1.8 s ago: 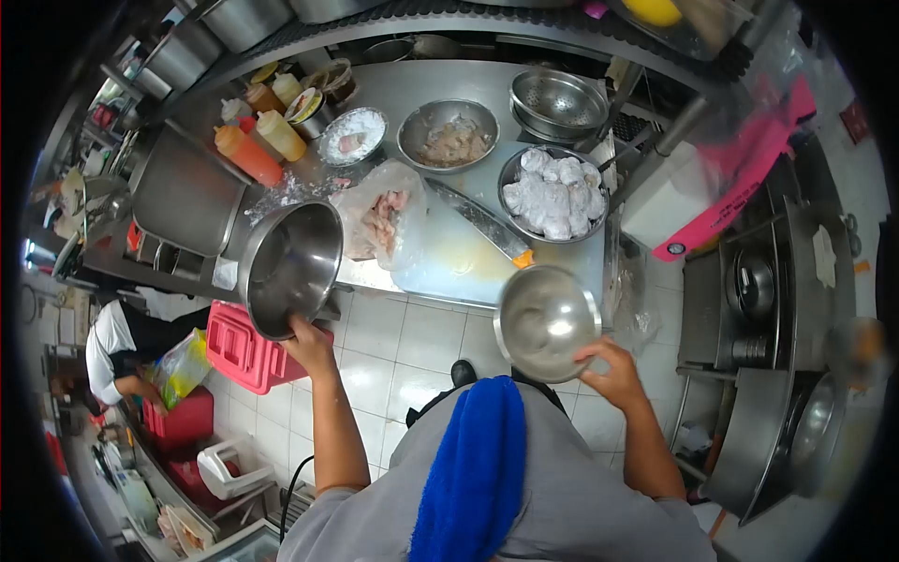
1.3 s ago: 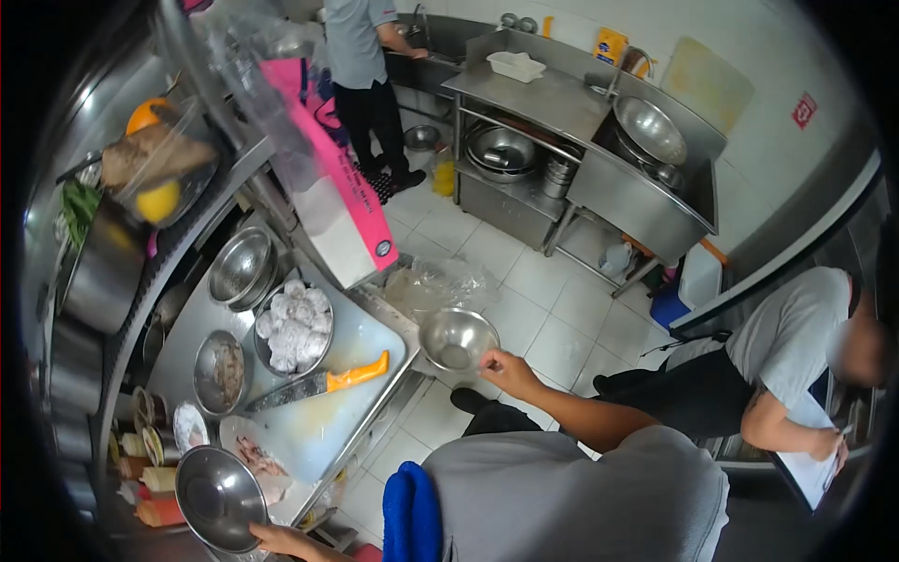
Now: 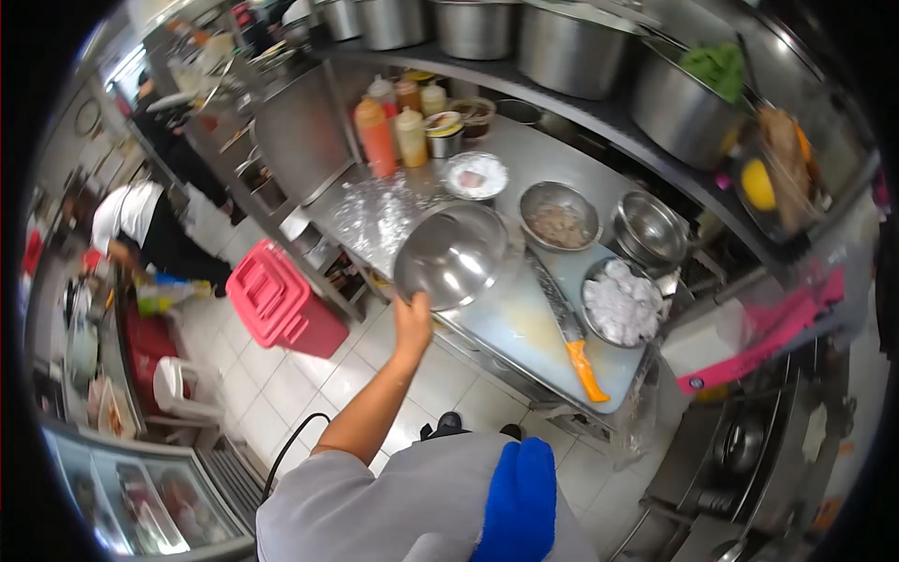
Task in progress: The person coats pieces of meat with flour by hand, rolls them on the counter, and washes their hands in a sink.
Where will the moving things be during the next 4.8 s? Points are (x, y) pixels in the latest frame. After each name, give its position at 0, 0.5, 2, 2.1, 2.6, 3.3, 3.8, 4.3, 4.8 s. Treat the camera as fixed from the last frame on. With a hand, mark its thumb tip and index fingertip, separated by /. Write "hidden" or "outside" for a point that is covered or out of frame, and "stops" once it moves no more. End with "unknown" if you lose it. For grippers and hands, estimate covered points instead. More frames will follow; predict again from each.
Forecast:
steel mixing bowl: (451, 256) (394, 248) (310, 267) (316, 259) (362, 238) (367, 229) (328, 214) (428, 200) (540, 170)
steel mixing bowl: (650, 491) (719, 443) outside outside hidden hidden hidden hidden hidden
left hand: (420, 292)/(409, 269) (369, 292)/(346, 257) (285, 287)/(292, 272) (290, 277)/(297, 261) (325, 249)/(335, 239) (332, 234)/(330, 201) (304, 238)/(305, 223) (362, 219)/(369, 203) (340, 244)/(347, 244)
right hand: (706, 545)/(699, 543) (730, 479)/(713, 489) outside outside (386, 268)/(371, 226) (432, 293)/(438, 261) (406, 293)/(405, 284) (467, 205)/(476, 190) (572, 165)/(581, 165)

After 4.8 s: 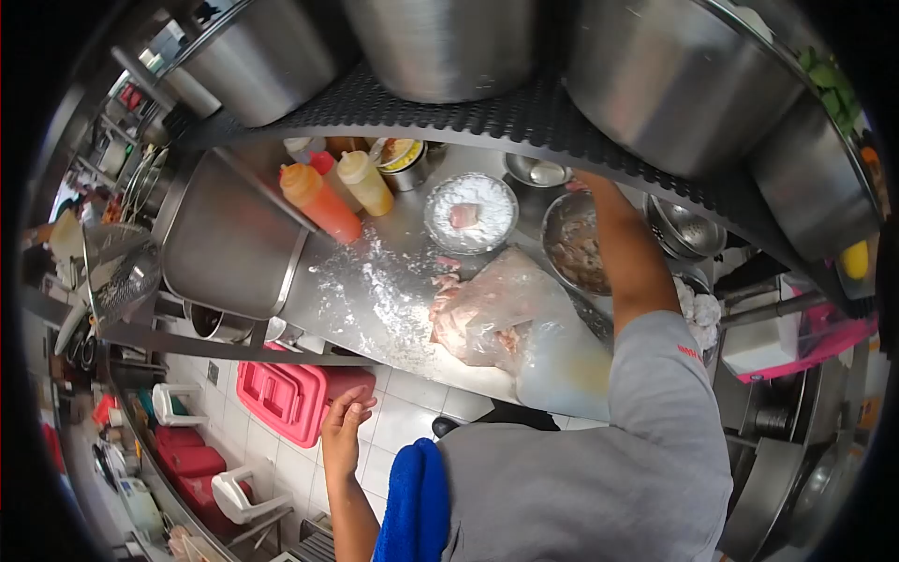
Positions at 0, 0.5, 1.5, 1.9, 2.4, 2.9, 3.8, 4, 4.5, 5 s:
rolled piece of meat: (464, 215) (455, 220) (474, 214) (484, 208) (481, 211) (476, 211) (471, 211) (460, 222) (470, 217) (492, 198)
left hand: (356, 403)/(361, 390) (353, 421)/(351, 405) (370, 449)/(367, 437) (371, 448)/(368, 435) (379, 444)/(378, 433) (383, 444)/(380, 432) (392, 443)/(390, 432) (398, 443)/(396, 432) (402, 443)/(399, 431) (408, 426)/(406, 413)
right hand: (575, 149)/(584, 143) (462, 236)/(442, 210) (472, 231)/(473, 202) (482, 220)/(484, 194) (477, 222)/(477, 194) (477, 220)/(469, 198) (471, 225)/(460, 202) (462, 235)/(450, 211) (481, 239)/(462, 217) (488, 216)/(485, 192)

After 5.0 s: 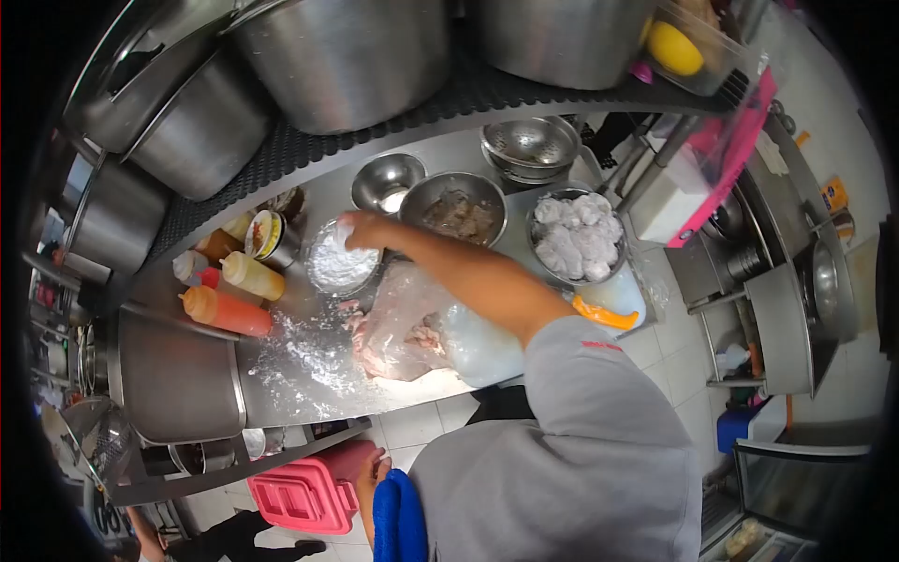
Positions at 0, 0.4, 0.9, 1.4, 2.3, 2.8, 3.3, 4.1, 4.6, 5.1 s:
rolled piece of meat: (346, 232) (547, 189) (551, 229) hidden hidden hidden hidden hidden hidden hidden
long strip of raw meat: hidden hidden hidden hidden hidden (397, 333) (329, 326) (291, 399) (310, 415) (303, 407)
left hand: (388, 460)/(381, 450) (405, 458)/(400, 446) (399, 465)/(393, 452) (381, 335)/(365, 325) (343, 364)/(339, 363) (347, 354)/(342, 355) (305, 332)/(342, 317) (289, 403)/(295, 391) (318, 423)/(321, 421) (276, 404)/(277, 401)
right hand: (348, 248)/(338, 230) (550, 211)/(535, 185) (555, 232)/(540, 220) (442, 344)/(429, 332) (393, 346)/(396, 337) (399, 332)/(390, 330) (310, 323)/(313, 329) (294, 403)/(300, 386) (316, 420)/(319, 403) (333, 407)/(338, 399)

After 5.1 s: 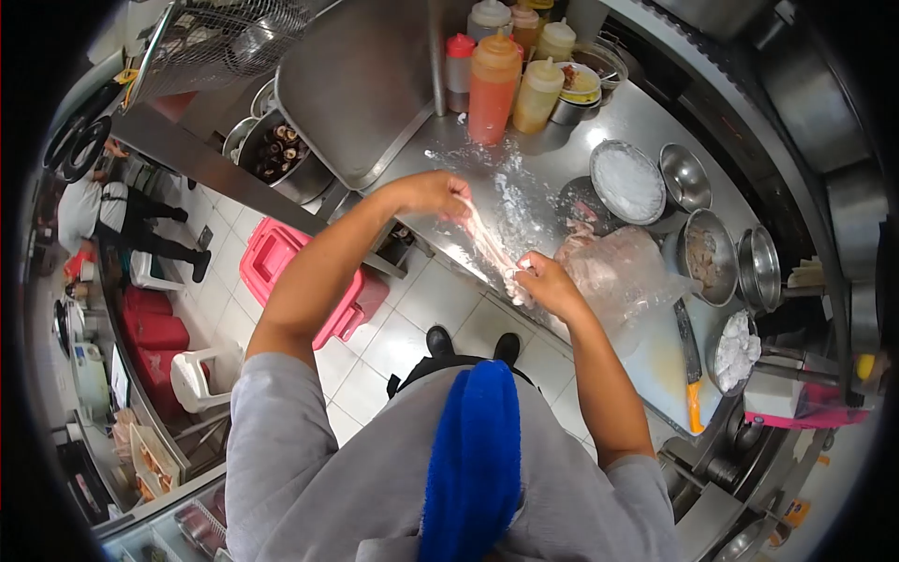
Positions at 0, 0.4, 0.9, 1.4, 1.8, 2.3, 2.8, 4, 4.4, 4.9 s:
long strip of raw meat: (490, 247) (480, 214) (485, 222) stops
left hand: (466, 216)/(467, 214) (472, 173)/(472, 169) (461, 170)/(467, 151) (640, 305)/(629, 274) (609, 300)/(609, 294) (612, 309)/(611, 298) (616, 298)/(614, 289) (619, 297)/(618, 291) (624, 306)/(623, 300) (623, 307)/(619, 300)
right hand: (515, 276)/(518, 272) (494, 253)/(495, 244) (507, 291)/(514, 279) (659, 357)/(658, 340) (618, 312)/(612, 299) (621, 322)/(615, 310) (618, 316)/(617, 306) (638, 327)/(636, 321) (610, 315)/(618, 307) (615, 329)/(616, 321)

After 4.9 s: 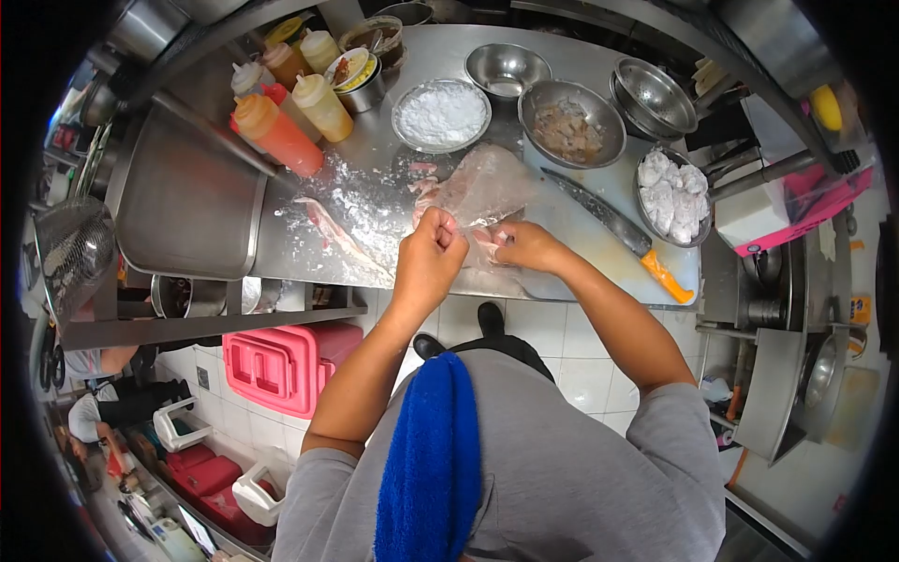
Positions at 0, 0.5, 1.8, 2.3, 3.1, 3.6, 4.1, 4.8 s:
clear plastic bag of meat strips: (482, 200) (484, 208) (449, 217) stops
long strip of raw meat: (485, 242) (540, 197) (298, 215) (353, 240) (334, 206) (357, 219) (353, 220) (348, 224)
left hand: (459, 238)/(452, 233) (474, 230)/(461, 211) (261, 204)/(268, 206) (358, 257)/(357, 240) (306, 179)/(312, 169) (330, 183)/(332, 183) (320, 186)/(309, 179) (289, 213)/(290, 211)
right hand: (498, 257)/(499, 247) (545, 203)/(531, 191) (355, 220)/(349, 220) (359, 238)/(354, 231) (362, 236)/(356, 232) (376, 244)/(375, 243) (387, 260)/(389, 238) (421, 234)/(410, 216)

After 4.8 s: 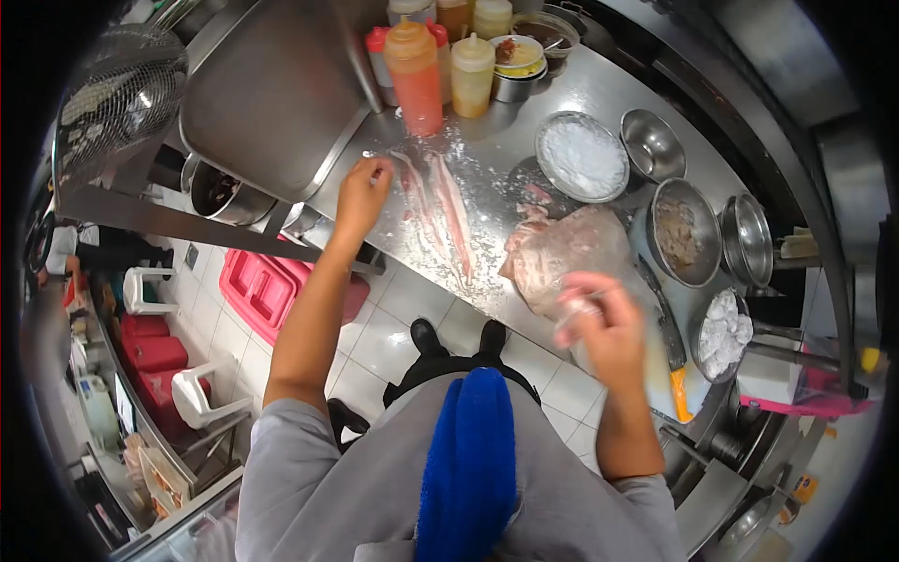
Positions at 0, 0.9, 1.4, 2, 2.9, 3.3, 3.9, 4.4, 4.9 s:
short scrap of raw meat: (573, 312) (536, 191) (546, 203) (537, 206) (403, 174) (378, 186) (369, 205) (417, 200) (465, 219)
left hand: (393, 170)/(394, 168) (523, 204)/(524, 188) (529, 181)/(532, 172) (530, 191)/(530, 191) (401, 173)/(396, 176) (377, 181)/(374, 184) (366, 197)/(367, 197) (411, 197)/(409, 197) (462, 193)/(457, 193)
right hand: (563, 301)/(559, 277) (540, 187)/(534, 187) (555, 206)/(548, 203) (554, 225)/(550, 214) (579, 170)/(574, 158) (477, 227)/(471, 219) (445, 165)/(437, 156) (465, 211)/(458, 197) (470, 237)/(469, 220)

